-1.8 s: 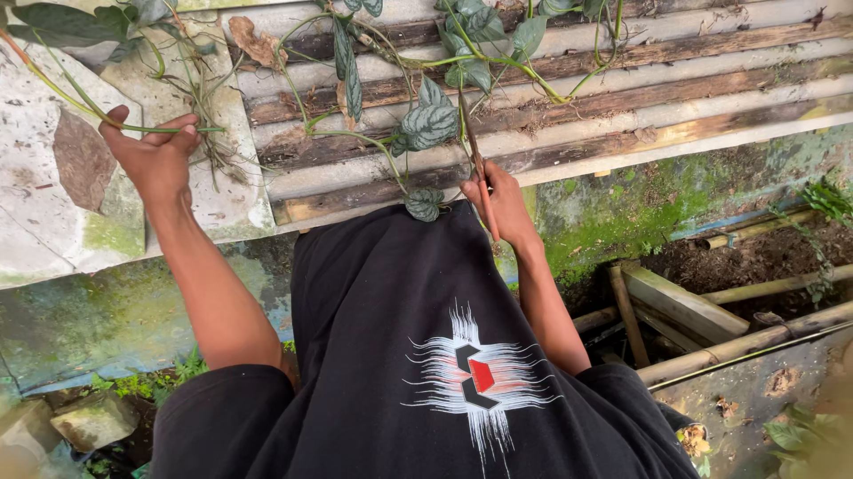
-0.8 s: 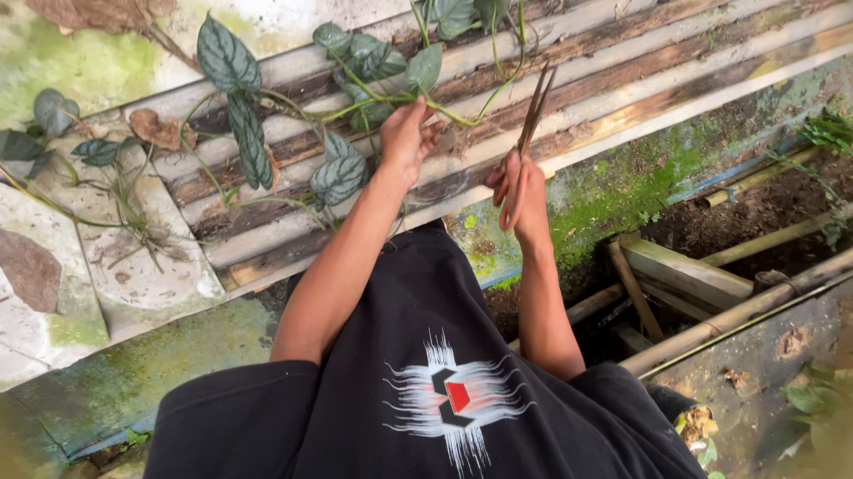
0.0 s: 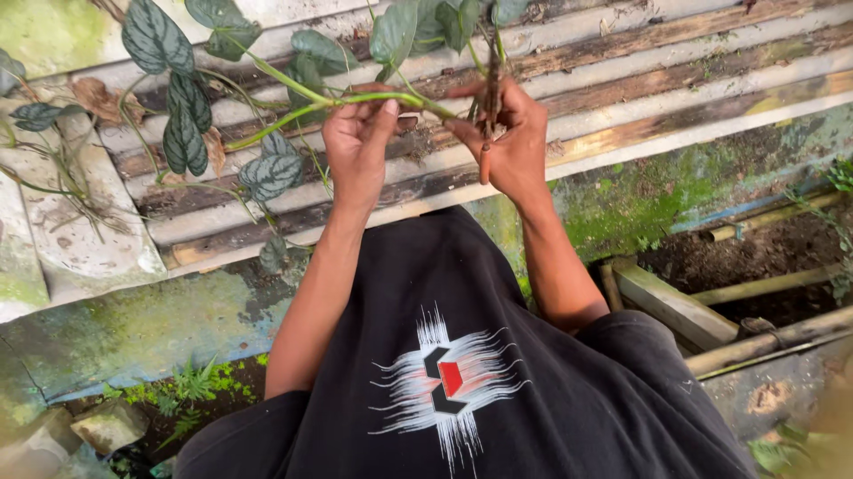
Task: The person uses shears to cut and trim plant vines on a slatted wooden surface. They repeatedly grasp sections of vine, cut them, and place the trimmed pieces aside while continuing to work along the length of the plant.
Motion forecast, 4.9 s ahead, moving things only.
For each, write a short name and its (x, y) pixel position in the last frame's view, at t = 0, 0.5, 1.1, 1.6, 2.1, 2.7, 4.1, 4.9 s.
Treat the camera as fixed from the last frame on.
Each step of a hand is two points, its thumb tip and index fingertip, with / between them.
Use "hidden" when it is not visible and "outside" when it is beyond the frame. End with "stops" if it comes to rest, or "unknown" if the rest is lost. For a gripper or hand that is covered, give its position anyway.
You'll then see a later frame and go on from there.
orange-handled shears: (490, 109) (497, 89) (488, 100) (479, 101) (479, 103) (465, 201) (428, 205) (421, 200)
vine with green heart-shaped leaves: (433, 104) (421, 114) (415, 111) (422, 120) (424, 118) (431, 124) (426, 141) (416, 139)
left hand: (391, 106)/(390, 90) (405, 113)/(387, 85) (415, 122)/(403, 85) (414, 130)/(409, 91) (423, 128)/(413, 106) (399, 111)/(390, 97) (390, 128)/(379, 116) (372, 121)/(369, 107)
right hand: (448, 127)/(477, 114) (446, 121)/(473, 115) (434, 127)/(460, 121) (430, 148)/(460, 121) (439, 146)/(464, 118) (455, 230)/(468, 224) (413, 223)/(439, 225) (403, 213)/(432, 219)

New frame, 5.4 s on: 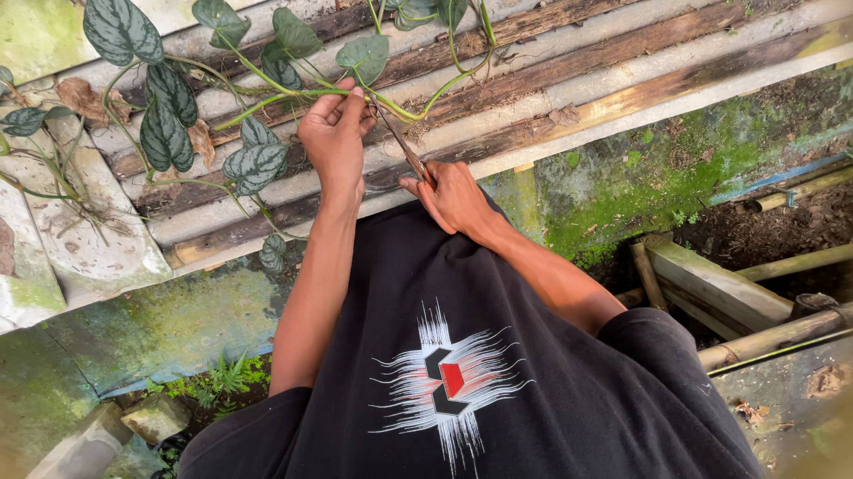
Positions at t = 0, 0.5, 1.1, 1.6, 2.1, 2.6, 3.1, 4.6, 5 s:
orange-handled shears: (418, 170) (415, 173) (456, 163) (459, 151) (472, 151) (518, 113) (514, 108) (451, 90) (457, 128)
vine with green heart-shaped leaves: (407, 109) (424, 64) (424, 64) (424, 64) (424, 64) (428, 73) (359, 75) (372, 85) (364, 86)
forked vine cutting: hidden (268, 52) outside (20, 181) (34, 152) (31, 175) stops
left hand: (357, 91)/(356, 81) (324, 97)/(320, 82) (0, 224)/outside (70, 185)/(53, 190) (73, 171)/(36, 186) (419, 105)/(415, 97) (323, 121)/(318, 109) (386, 116)/(381, 91) (374, 111)/(368, 102)
right hand: (403, 179)/(440, 195) (403, 205)/(435, 191) (446, 183)/(456, 173) (446, 169)/(463, 171) (458, 161)/(470, 170) (517, 125)/(491, 144) (498, 116)/(490, 126) (404, 122)/(430, 115) (427, 153)/(450, 149)

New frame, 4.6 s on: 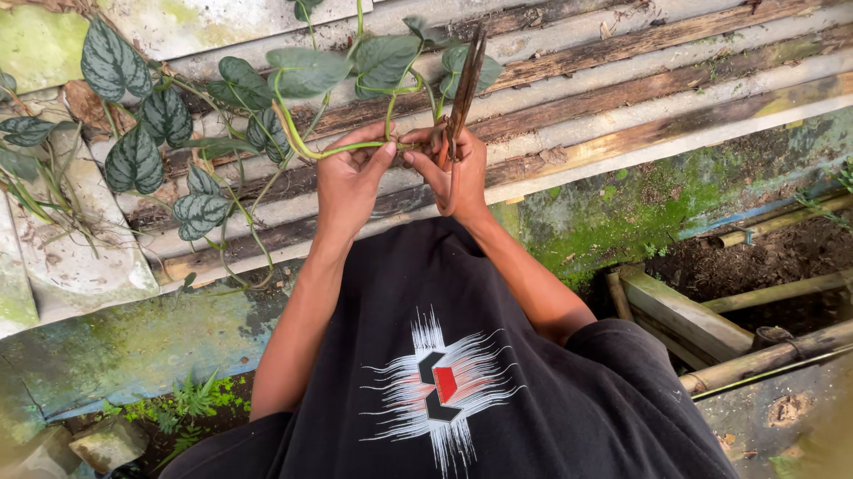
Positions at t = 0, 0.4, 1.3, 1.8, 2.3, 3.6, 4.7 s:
orange-handled shears: (454, 128) (458, 163) (479, 198) (474, 188) (472, 187) (472, 182) (469, 174)
left hand: (393, 148)/(388, 124) (381, 142)/(376, 134) (390, 147)/(366, 137) (396, 153)/(374, 141) (403, 158)/(388, 148) (347, 145)/(328, 114) (360, 146)/(333, 111)
right hand: (409, 154)/(434, 150) (428, 184)/(450, 182) (473, 210)/(487, 230) (468, 195)/(485, 222) (464, 192)/(484, 220) (467, 189)/(481, 216) (464, 180)/(480, 210)

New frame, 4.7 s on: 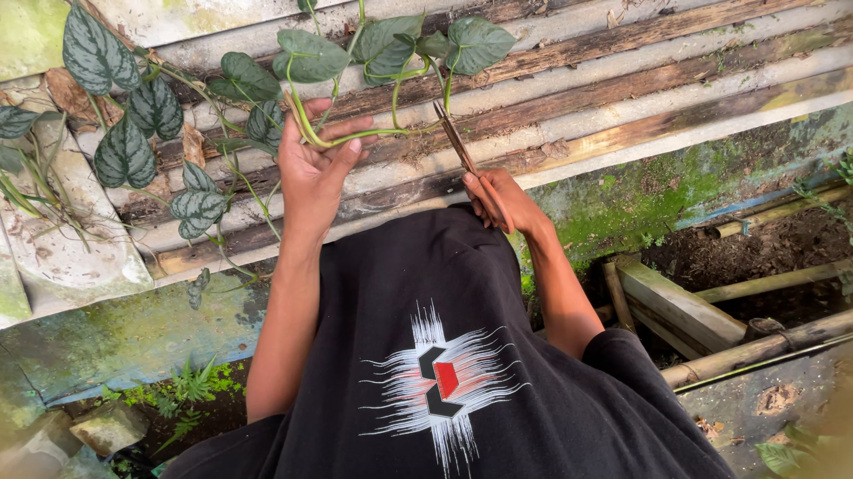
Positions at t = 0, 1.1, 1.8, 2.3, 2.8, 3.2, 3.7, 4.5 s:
orange-handled shears: (469, 168) (459, 182) (469, 180) (462, 183) (454, 181) (451, 180) (468, 186) (442, 188)
vine with green heart-shaped leaves: (395, 112) (380, 105) (387, 105) (388, 107) (386, 105) (386, 103) (380, 98) (389, 106)
left hand: (357, 141)/(330, 104) (394, 130)/(387, 115) (395, 139)/(392, 114) (397, 140)/(391, 115) (396, 136)/(387, 110) (397, 135)/(386, 110) (389, 128)/(383, 107) (395, 134)/(388, 110)
right hand: (464, 174)/(479, 204) (458, 198)/(476, 215) (472, 187)/(483, 220) (466, 190)/(479, 223) (459, 185)/(475, 221) (454, 184)/(472, 221) (469, 199)/(486, 226) (435, 199)/(462, 222)

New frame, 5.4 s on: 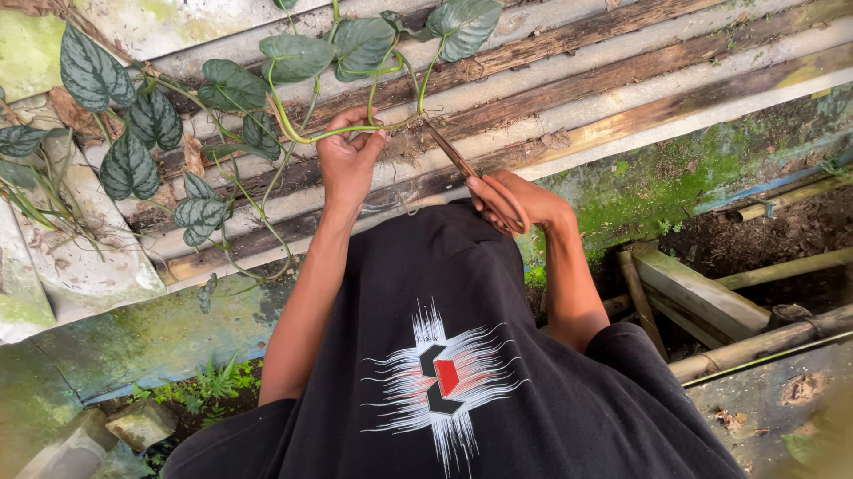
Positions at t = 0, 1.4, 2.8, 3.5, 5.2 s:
orange-handled shears: (469, 173) (460, 160) (448, 166) (449, 159) (531, 115)
vine with green heart-shaped leaves: (372, 101) (371, 102) (404, 87) (412, 69) (412, 69)
curved vine cutting with one leaf: hidden hidden (286, 105) (277, 110) (19, 155)
left hand: (383, 133)/(374, 110) (384, 132)/(375, 110) (370, 123)/(364, 102) (364, 126)/(357, 102) (57, 170)/outside
right hand: (469, 179)/(485, 212) (460, 161)/(476, 197) (436, 188)/(465, 194) (435, 177)/(462, 186) (497, 138)/(516, 146)

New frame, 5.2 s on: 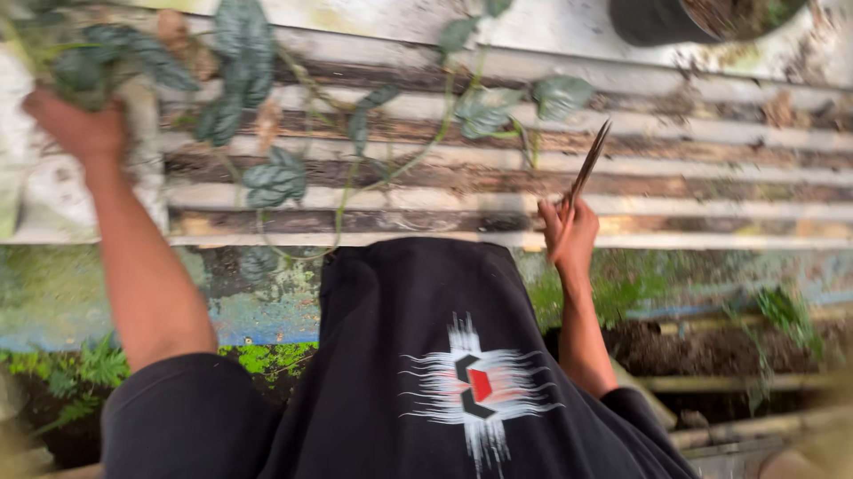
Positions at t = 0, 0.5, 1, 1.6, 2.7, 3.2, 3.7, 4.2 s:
orange-handled shears: (574, 193) (543, 137) (688, 182) (676, 229) (502, 153) (601, 181) (677, 206) (630, 219)
vine with green heart-shaped leaves: (507, 117) (507, 117) (584, 132) (643, 141) (597, 128) (670, 142) (713, 158) (646, 123)
vine with silver-patterned leaves: (253, 106) (253, 106) (253, 106) (299, 78) (325, 110) (324, 81) (280, 118) (376, 115)
curved vine cutting with one leaf: (100, 56) (148, 61) stops
left hand: (112, 83)/(4, 39) (460, 170)/(441, 131) (468, 155)/(475, 137) (529, 136)/(544, 118) (390, 168)/(386, 173) (275, 106)/(279, 102) (229, 134)/(246, 150) (316, 110)/(350, 127)
right hand: (542, 202)/(552, 213) (534, 144)/(548, 155) (629, 173)/(643, 176) (664, 200)/(672, 212) (470, 158)/(481, 162) (552, 178)/(557, 182) (651, 172)/(655, 175) (627, 193)/(631, 193)

